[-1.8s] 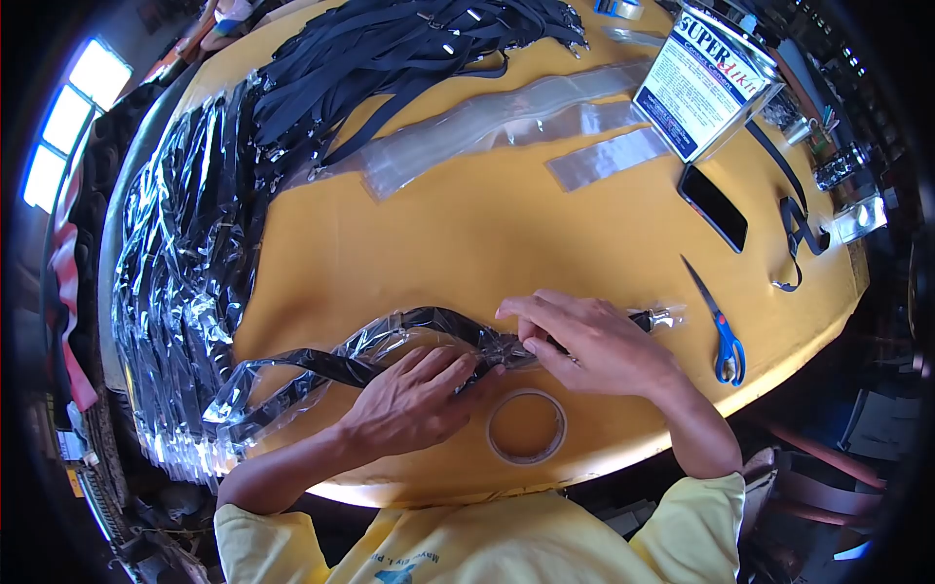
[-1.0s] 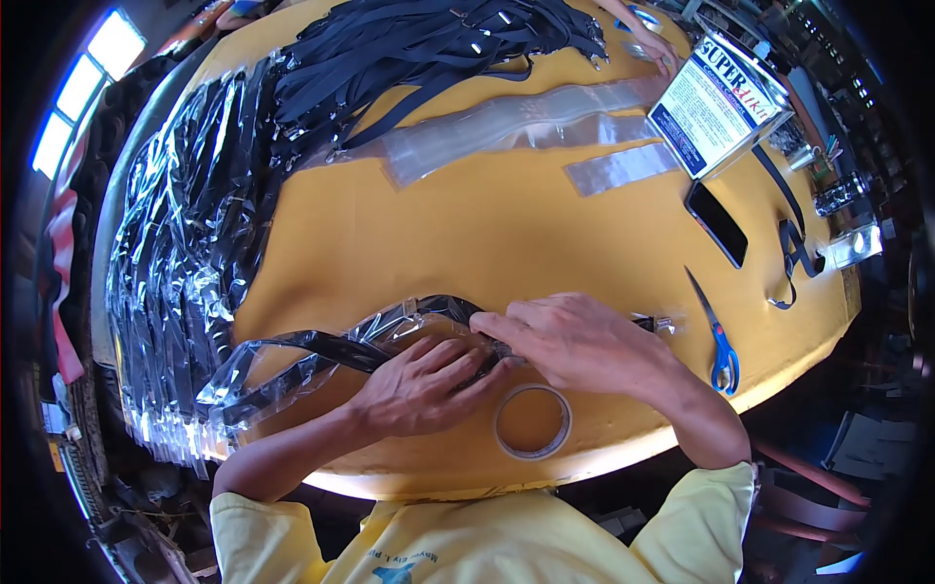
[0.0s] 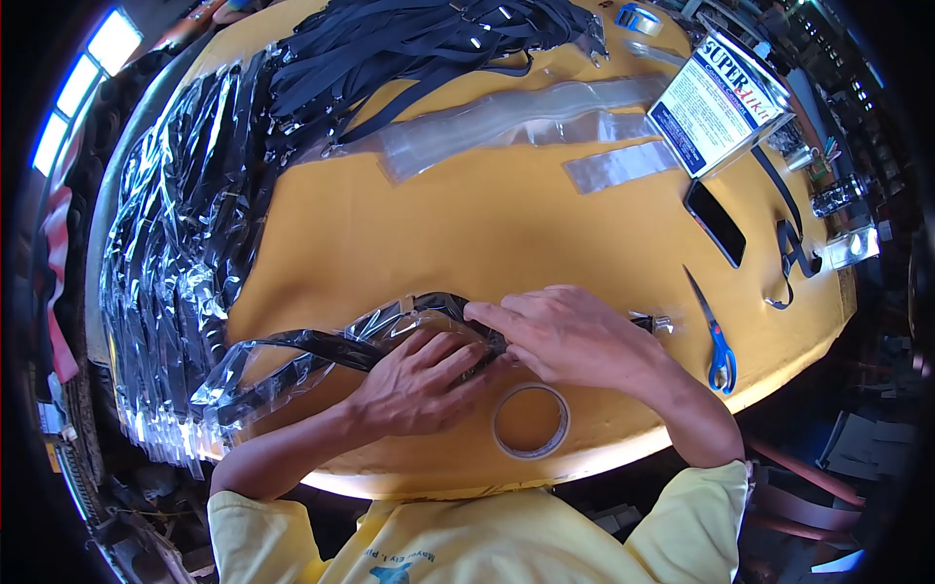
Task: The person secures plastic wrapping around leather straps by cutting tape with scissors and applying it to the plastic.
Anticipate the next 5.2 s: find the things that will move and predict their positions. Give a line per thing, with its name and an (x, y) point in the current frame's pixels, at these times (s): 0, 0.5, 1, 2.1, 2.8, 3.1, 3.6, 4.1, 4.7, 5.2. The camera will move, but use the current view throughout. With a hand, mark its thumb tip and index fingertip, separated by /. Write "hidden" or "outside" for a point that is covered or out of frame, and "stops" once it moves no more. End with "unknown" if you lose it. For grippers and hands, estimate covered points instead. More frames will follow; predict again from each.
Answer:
black strap in clear plastic sleeve: (460, 331) (462, 330) (471, 333) (491, 339) (500, 339) (498, 340) (515, 313) (520, 310) hidden hidden
left hand: (460, 394)/(506, 365) (462, 396)/(507, 364) (465, 400)/(508, 366) (492, 412)/(516, 360) (517, 365)/(522, 320) (514, 366)/(516, 324) (523, 315)/(547, 263) (543, 315)/(558, 266) unknown
right hand: (514, 352)/(479, 309) (512, 344)/(478, 296) (512, 324)/(488, 260) (606, 279)/(596, 242) (614, 276)/(608, 239) (609, 281)/(604, 244) (606, 307)/(599, 230) (680, 337)/(668, 258) (741, 243)/(707, 118) (646, 234)/(633, 177)

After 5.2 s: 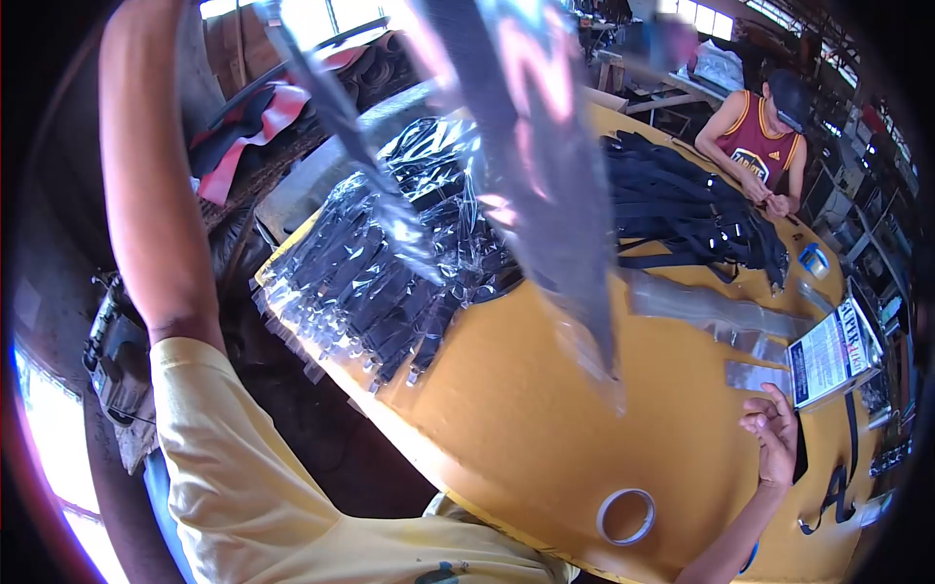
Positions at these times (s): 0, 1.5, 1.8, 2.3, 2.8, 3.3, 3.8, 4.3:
black strap in clear plastic sleeve: (504, 131) (425, 216) hidden hidden hidden hidden hidden hidden
right hand: (756, 418)/(764, 382) (733, 418)/(739, 393) (735, 413)/(740, 393) (736, 410)/(737, 394) (736, 410)/(742, 391) (730, 414)/(734, 393) stops

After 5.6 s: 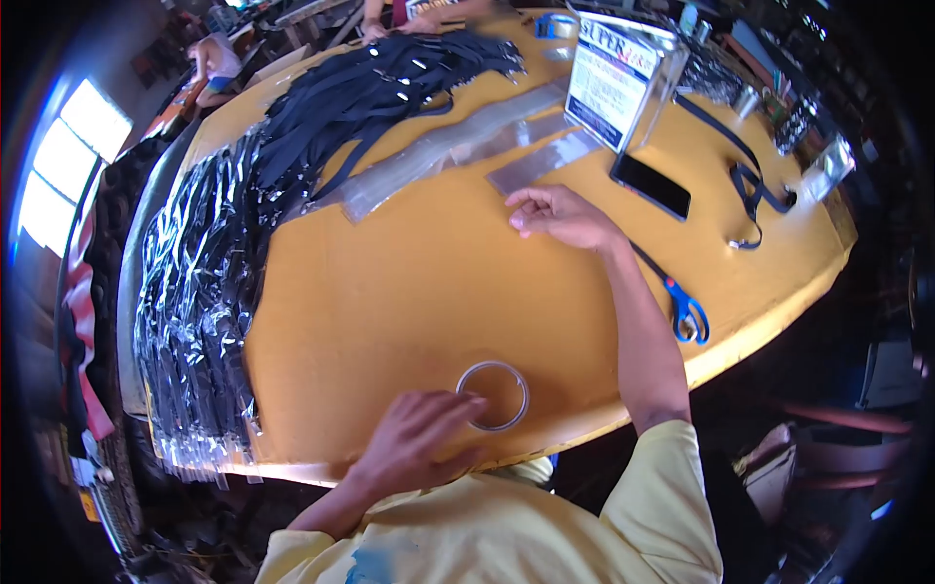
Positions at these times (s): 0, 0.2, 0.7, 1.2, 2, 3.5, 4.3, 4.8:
roll of clear tape: (492, 396) (498, 394) (387, 269) (375, 278) (376, 299) (498, 251) (445, 246) (485, 274)
blue-handled scissors: (672, 288) (672, 288) (672, 288) (672, 288) (672, 288) (672, 292) (675, 305) (748, 327)
left hand: (474, 442)/(479, 399) (499, 435)/(511, 376) (377, 315)/(318, 245) (377, 320)/(318, 266) (382, 301)/(350, 256) (503, 243)/(495, 124) (448, 220)/(392, 47) (487, 263)/(458, 78)
right hand: (517, 227)/(509, 210) (516, 227)/(507, 210) (465, 213)/(459, 190) (388, 239)/(379, 199) (383, 279)/(367, 234) (690, 329)/(687, 301) (680, 343)/(687, 306) (749, 459)/(771, 325)

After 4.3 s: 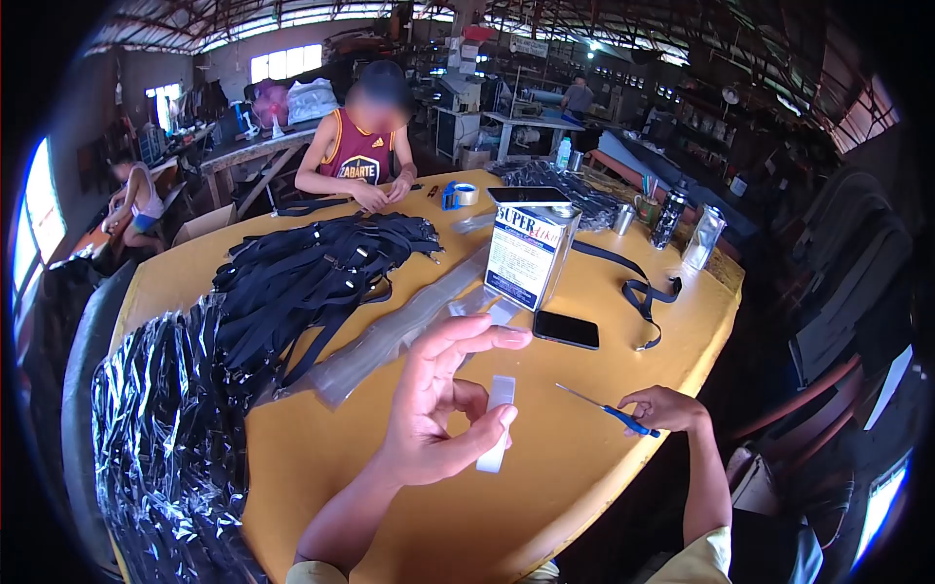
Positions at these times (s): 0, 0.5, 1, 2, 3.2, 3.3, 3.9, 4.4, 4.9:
roll of clear tape: (495, 423) (517, 433) (531, 441) (509, 424) (488, 373) (482, 364) (439, 350) (430, 342) (433, 340)
blue-handled scissors: (611, 410) (669, 402) (654, 402) (636, 389) (564, 419) stops
left hand: (505, 408)/(479, 313) (524, 426)/(505, 327) (540, 438)/(529, 344) (520, 415)/(493, 313) (491, 371)/(472, 316) (474, 365)/(439, 308) (417, 314)/(374, 262) (410, 312)/(362, 263) (409, 310)/(345, 254)
right hand: (625, 433)/(620, 407) (703, 462)/(682, 394) (706, 437)/(670, 393) (675, 427)/(653, 382) (595, 372)/(623, 341) (622, 366)/(644, 339) (712, 341)/(718, 339) (711, 338)/(718, 341) (733, 353)/(729, 360)

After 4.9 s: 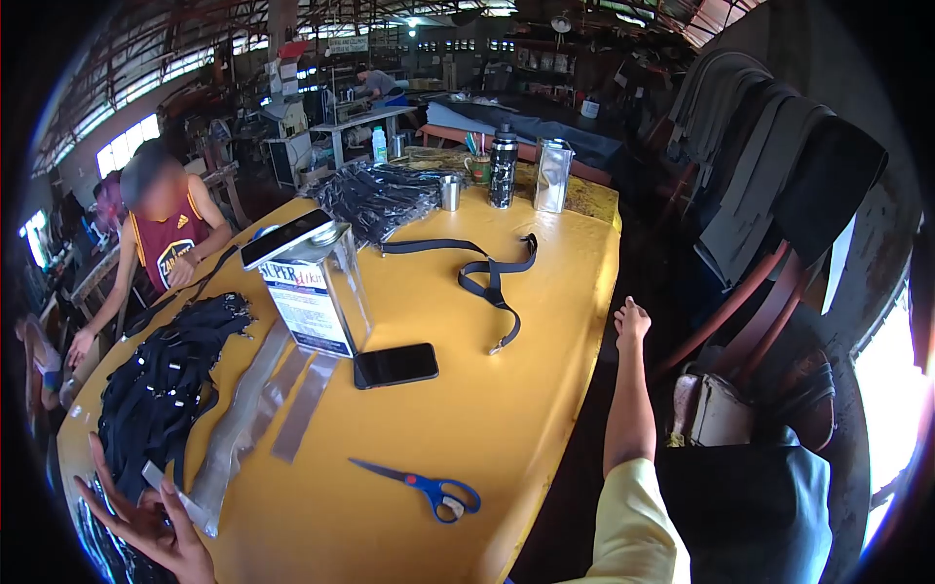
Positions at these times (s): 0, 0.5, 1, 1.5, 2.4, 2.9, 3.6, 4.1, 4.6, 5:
roll of clear tape: (180, 499) (174, 532) (186, 515) (185, 527) outside (220, 557) (226, 526) (259, 558) (274, 556) (259, 567)
right hand: (628, 294)/(625, 303) (576, 321)/(587, 312) (573, 295)/(587, 293) (523, 383)/(531, 377) (215, 571)/(185, 541) (225, 553)/(189, 536) (237, 556)/(208, 563) (222, 505)/(178, 442) (248, 501)/(200, 413) (383, 483)/(381, 455)

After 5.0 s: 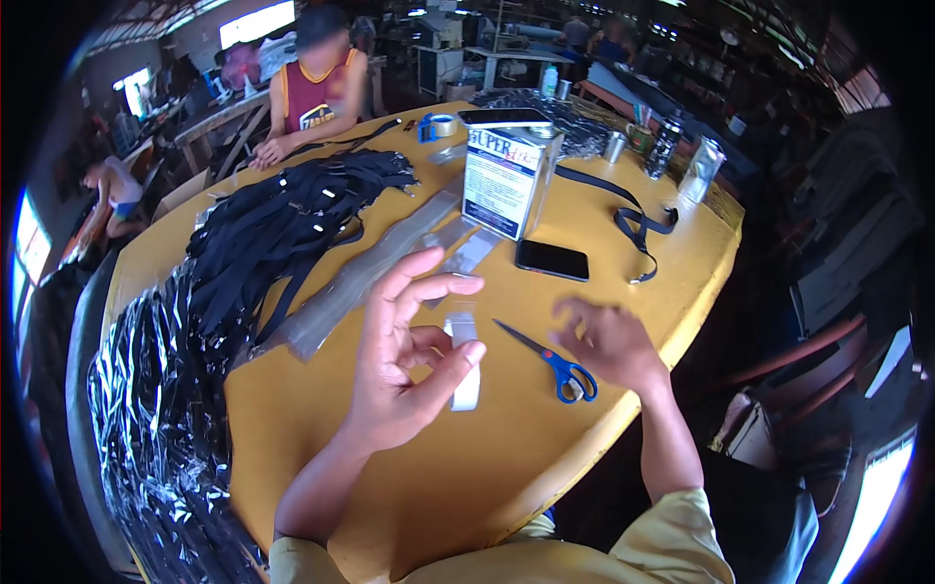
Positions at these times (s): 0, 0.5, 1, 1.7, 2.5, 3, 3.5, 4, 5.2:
roll of clear tape: (462, 362) (453, 354) (446, 350) (449, 351) (461, 358) (457, 358) (444, 368) (454, 355) (393, 297)
blue-handled scissors: (551, 356) (552, 357) (611, 317) (608, 309) (588, 314) (585, 312) (566, 312) (555, 350) (583, 345)
left hand: (464, 344)/(418, 247) (464, 352)/(405, 250) (461, 357)/(405, 243) (463, 354)/(405, 244) (474, 361)/(419, 249) (471, 359)/(413, 246) (461, 357)/(396, 233) (482, 367)/(418, 252) (375, 271)/(309, 220)
right hand: (558, 337)/(563, 313) (575, 385)/(574, 357) (630, 374)/(624, 327) (646, 367)/(625, 301) (639, 361)/(610, 307) (635, 361)/(608, 304) (594, 368)/(581, 314) (569, 361)/(562, 339) (700, 298)/(711, 296)

